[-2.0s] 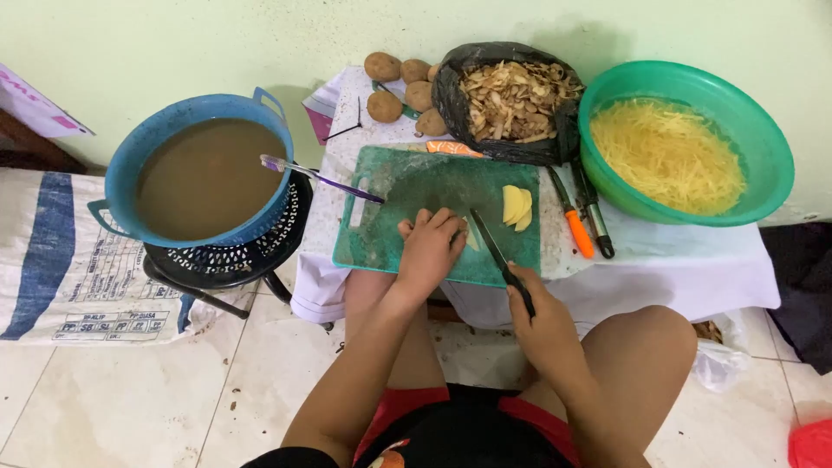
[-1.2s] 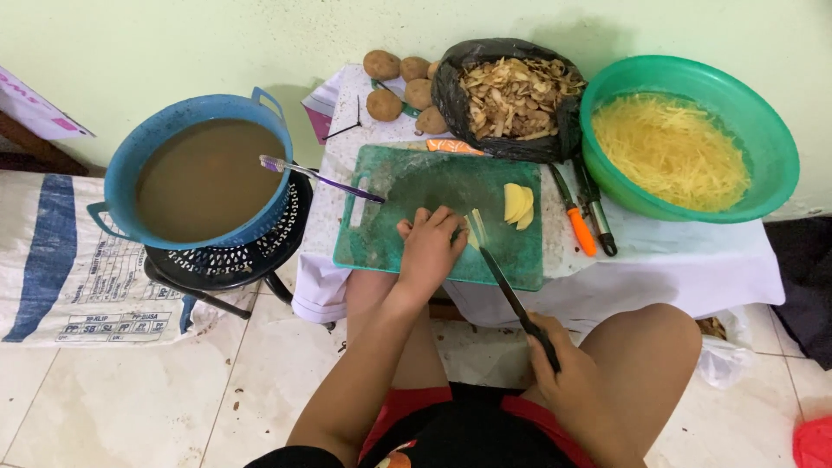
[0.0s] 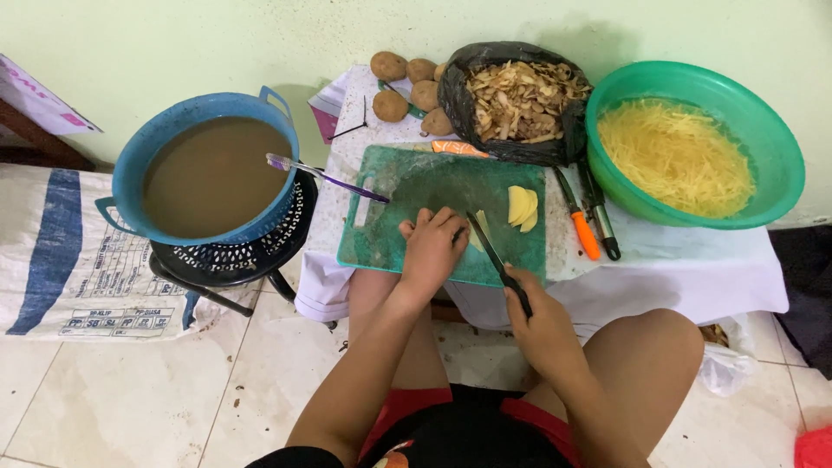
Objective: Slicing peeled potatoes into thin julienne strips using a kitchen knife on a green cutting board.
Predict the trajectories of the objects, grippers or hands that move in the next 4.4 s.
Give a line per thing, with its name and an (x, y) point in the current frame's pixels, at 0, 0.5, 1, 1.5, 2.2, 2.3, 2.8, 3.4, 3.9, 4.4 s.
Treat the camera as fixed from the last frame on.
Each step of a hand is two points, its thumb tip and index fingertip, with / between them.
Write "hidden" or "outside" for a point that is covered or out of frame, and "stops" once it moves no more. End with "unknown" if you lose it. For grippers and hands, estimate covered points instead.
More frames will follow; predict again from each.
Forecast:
black-handled kitchen knife: (499, 265) (515, 302) (503, 270) (497, 261) (490, 253) (491, 258) (504, 273) (495, 267) (511, 300) (496, 266)
right hand: (510, 285)/(506, 269) (526, 339)/(526, 310) (512, 304)/(512, 277) (508, 283)/(506, 265) (498, 276)/(497, 261) (499, 284)/(499, 267) (510, 309)/(512, 281) (503, 300)/(504, 273) (521, 332)/(520, 310) (508, 287)/(503, 271)

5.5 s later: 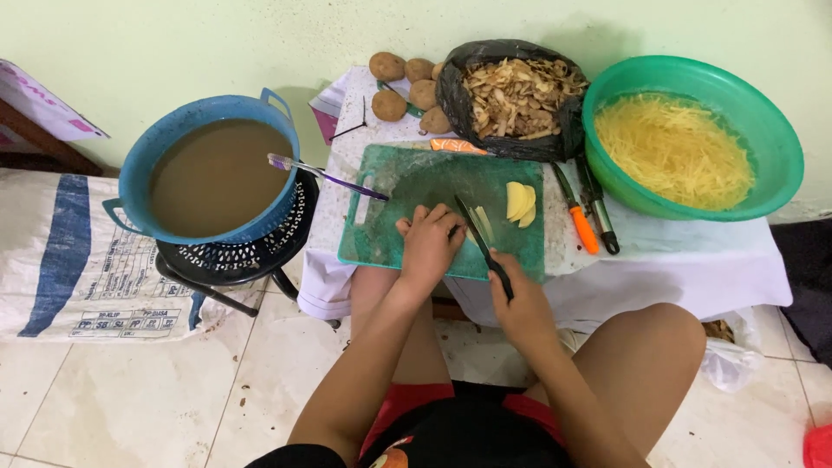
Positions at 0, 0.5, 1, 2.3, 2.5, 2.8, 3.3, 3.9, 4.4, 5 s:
black-handled kitchen knife: (485, 248) (501, 269) (486, 258) (496, 279) (501, 274) (535, 274) (526, 277) (684, 172) (718, 188) (627, 217)
thin potato slice: (477, 227) (476, 227) (476, 225) (477, 225) (479, 225) (480, 227) (476, 227) (658, 113) hidden hidden
left hand: (464, 228)/(463, 229) (460, 229)/(461, 228) (460, 229)/(460, 227) (463, 229)/(461, 228) (464, 230)/(462, 230) (466, 233)/(463, 234) (465, 238)/(468, 231) (461, 233)/(462, 221) (465, 231)/(464, 219) (522, 202)/(502, 191)
right hand: (494, 269)/(489, 255) (509, 305)/(509, 276) (494, 292)/(495, 264) (506, 306)/(504, 287) (515, 301)/(512, 283) (558, 294)/(550, 279) (556, 286)/(535, 277) (696, 196)/(692, 175) (733, 209)/(735, 193) (628, 231)/(634, 211)

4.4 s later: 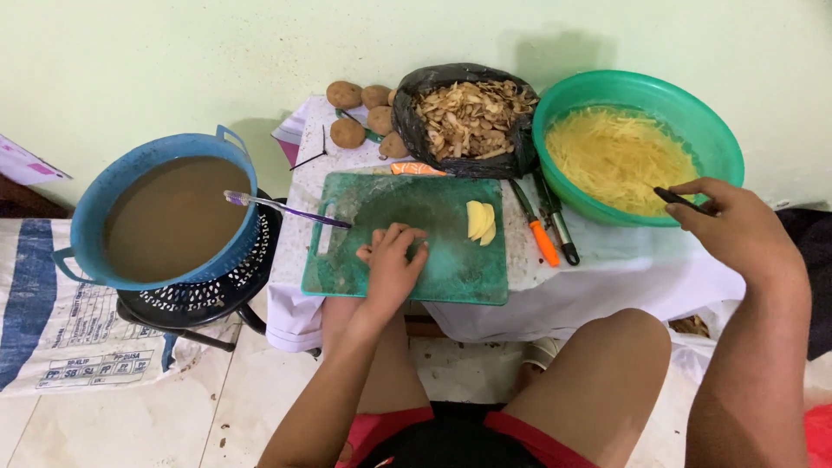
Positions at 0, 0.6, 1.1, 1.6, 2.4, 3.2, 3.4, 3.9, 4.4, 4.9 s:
black-handled kitchen knife: (663, 194) (580, 226) (547, 235) (500, 265) (463, 287) (454, 274) (477, 309) (464, 281) (454, 275) (481, 309)
thin potato slice: hidden hidden hidden (434, 241) (433, 256) stops
left hand: (426, 250)/(425, 237) (483, 216)/(464, 205) (470, 212)/(461, 213) (439, 227)/(434, 230) (434, 273)/(431, 254) (437, 271)/(429, 255) (434, 272)/(429, 250) (433, 273)/(428, 253) (435, 270)/(427, 258) (435, 266)/(429, 255)
right hand: (677, 213)/(679, 197) (581, 241)/(586, 221) (560, 264)/(561, 246) (516, 294)/(514, 274) (474, 321)/(471, 293) (468, 299)/(465, 279) (490, 342)/(488, 315) (476, 311)/(472, 287) (465, 295)/(463, 280) (496, 336)/(492, 319)

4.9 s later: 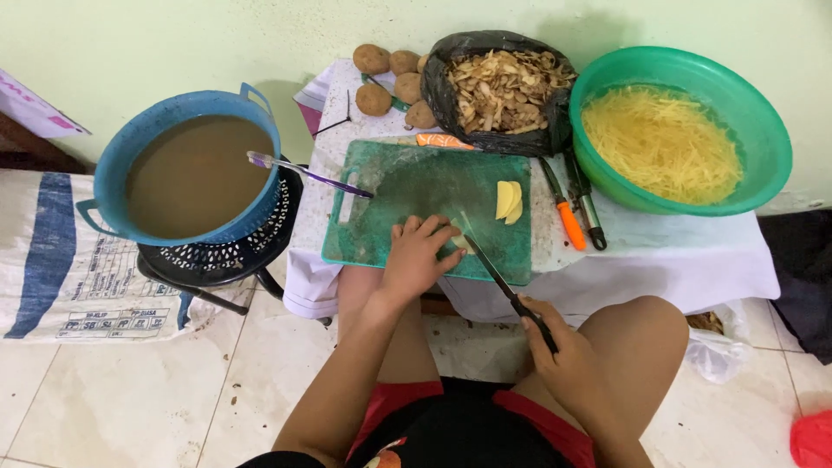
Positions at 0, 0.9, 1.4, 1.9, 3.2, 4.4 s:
black-handled kitchen knife: (511, 295) (495, 272) (497, 265) (483, 260) (488, 269) (495, 280)
right hand: (527, 323)/(521, 306) (509, 294)/(503, 277) (512, 286)/(504, 266) (497, 282)/(491, 266) (504, 294)/(497, 278) (508, 311)/(505, 288)

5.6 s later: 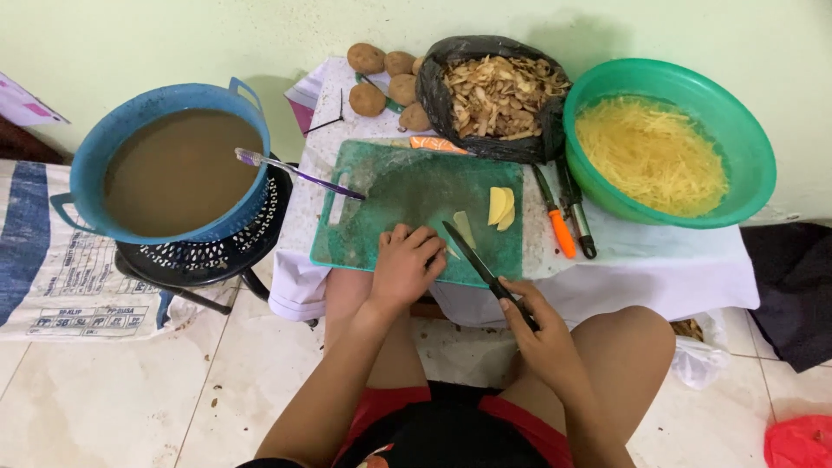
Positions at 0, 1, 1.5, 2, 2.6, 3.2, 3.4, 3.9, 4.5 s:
black-handled kitchen knife: (491, 278) (479, 275) (500, 291) (492, 290) (497, 289) (519, 288) (512, 285) (535, 264) (652, 191)
thin potato slice: (460, 233) (463, 230) (463, 230) (463, 230) (463, 230) (461, 233) (461, 233) (488, 208) hidden
right hand: (504, 308)/(499, 285) (494, 305)/(488, 282) (513, 320)/(510, 295) (507, 320)/(501, 298) (513, 319)/(509, 294) (551, 303)/(533, 288) (537, 293)/(523, 283) (567, 279)/(555, 267) (663, 211)/(661, 197)

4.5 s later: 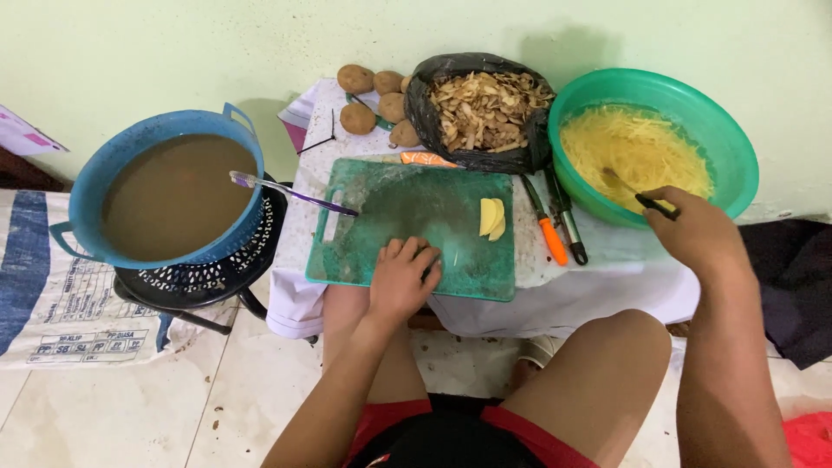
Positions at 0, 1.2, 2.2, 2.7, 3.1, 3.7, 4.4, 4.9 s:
black-handled kitchen knife: (640, 196) (545, 285) (611, 203) (546, 242) (525, 260) (522, 262) (495, 275) (480, 281)
thin potato slice: hidden hidden hidden hidden (485, 216) (487, 214) (451, 239) (449, 245)
left hand: (437, 264)/(434, 252) (439, 264)/(443, 250) (472, 239)/(470, 229) (493, 223)/(485, 217) (482, 210)/(480, 213) (482, 211)/(481, 213) (448, 245)/(438, 235) (445, 257)/(444, 241)
right hand: (652, 216)/(649, 202) (578, 294)/(562, 284) (610, 224)/(614, 196) (555, 267)/(556, 250) (537, 287)/(535, 269) (537, 291)/(534, 275) (510, 310)/(509, 284) (493, 309)/(487, 284)

